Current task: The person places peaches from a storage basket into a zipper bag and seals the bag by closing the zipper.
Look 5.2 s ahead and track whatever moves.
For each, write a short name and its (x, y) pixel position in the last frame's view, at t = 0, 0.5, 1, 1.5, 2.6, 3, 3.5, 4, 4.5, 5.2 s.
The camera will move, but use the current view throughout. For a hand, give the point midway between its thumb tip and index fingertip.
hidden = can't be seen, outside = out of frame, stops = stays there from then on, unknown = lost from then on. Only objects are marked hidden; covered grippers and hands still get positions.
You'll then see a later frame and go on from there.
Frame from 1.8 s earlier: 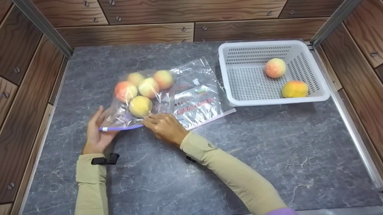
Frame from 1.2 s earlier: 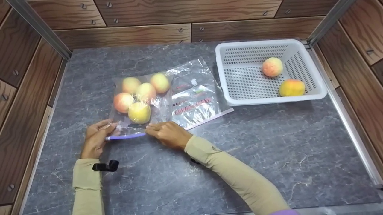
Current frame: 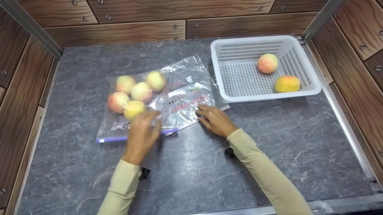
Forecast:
clear pink-zipper bag with red lettering: (189, 93) (189, 95) (189, 96) (188, 95) (191, 99) (192, 100) (192, 100) (195, 96) (198, 92) (202, 97)
left hand: (167, 119) (199, 128) (194, 128) (194, 126) (208, 126) (209, 124) (206, 118) (219, 109) (221, 105) (202, 99)
right hand: (202, 117) (201, 124) (206, 123) (216, 116) (209, 107) (210, 105) (215, 100) (220, 94) (220, 94) (227, 95)

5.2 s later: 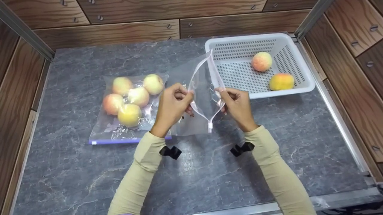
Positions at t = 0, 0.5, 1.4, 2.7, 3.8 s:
clear pink-zipper bag with red lettering: (197, 97) (191, 107) stops
pink and pale yellow peach: (262, 62) (262, 62) (262, 62) (259, 62) (221, 63)
left hand: (198, 99) (174, 100) (198, 105) (200, 105) (201, 105)
right hand: (222, 94) (231, 91) (251, 52) (259, 63) (232, 60)

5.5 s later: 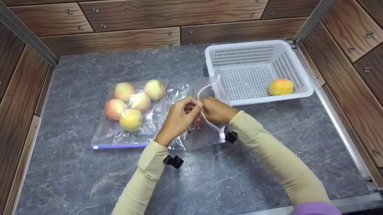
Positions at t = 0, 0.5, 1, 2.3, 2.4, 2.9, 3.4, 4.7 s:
yellow-orange peach: (281, 87) (281, 87) (281, 87) (281, 87) (281, 87) (276, 85) (272, 82) (214, 104)
left hand: (207, 110) (207, 112) (206, 110) (197, 110) (197, 110) (197, 110) (197, 110) (201, 110)

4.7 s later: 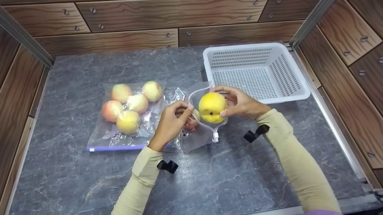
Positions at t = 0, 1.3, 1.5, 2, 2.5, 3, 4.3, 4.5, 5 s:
clear pink-zipper bag with red lettering: (194, 118) (192, 118) (193, 118) (192, 118) (192, 117) (191, 117) (194, 114) (194, 111) (196, 107)
yellow-orange peach: (212, 107) (204, 122) (204, 124) (203, 125) (202, 125) (199, 127) (191, 120) (187, 122) (192, 120)
left hand: (199, 112) (204, 114) (205, 114) (208, 116) (210, 117) (207, 116) (194, 106) (194, 104) (195, 102)
right hand: (220, 107) (207, 125) (207, 127) (208, 127) (212, 127) (210, 124) (213, 124) (215, 120) (223, 108)

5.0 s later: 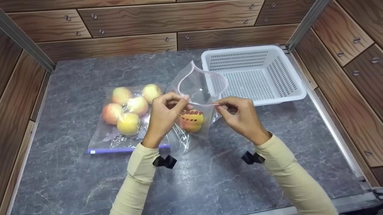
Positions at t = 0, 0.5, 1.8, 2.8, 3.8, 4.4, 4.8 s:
yellow-orange peach: (191, 120) (197, 117) (204, 121) (204, 117) stops
left hand: (194, 103) (196, 102) (167, 85) (161, 84) (241, 86) (220, 86) (199, 82)
right hand: (221, 109) (226, 96) (239, 90) (246, 86) (248, 87) stops

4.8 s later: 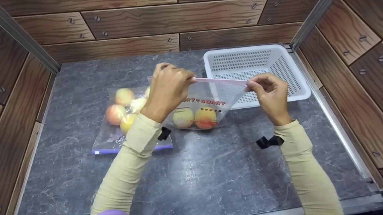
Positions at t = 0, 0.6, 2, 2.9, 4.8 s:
clear pink-zipper bag with red lettering: (198, 103) (199, 102) (194, 103) (189, 107) (180, 95)
pink and pale yellow peach: (183, 118) (184, 117) (181, 117) (179, 107) (166, 81)
yellow-orange peach: (205, 118) (206, 118) (203, 118) (201, 110) (188, 80)
left hand: (201, 83) (173, 81) unknown
right hand: (253, 87) (254, 87) (200, 89) (199, 99) (226, 90)

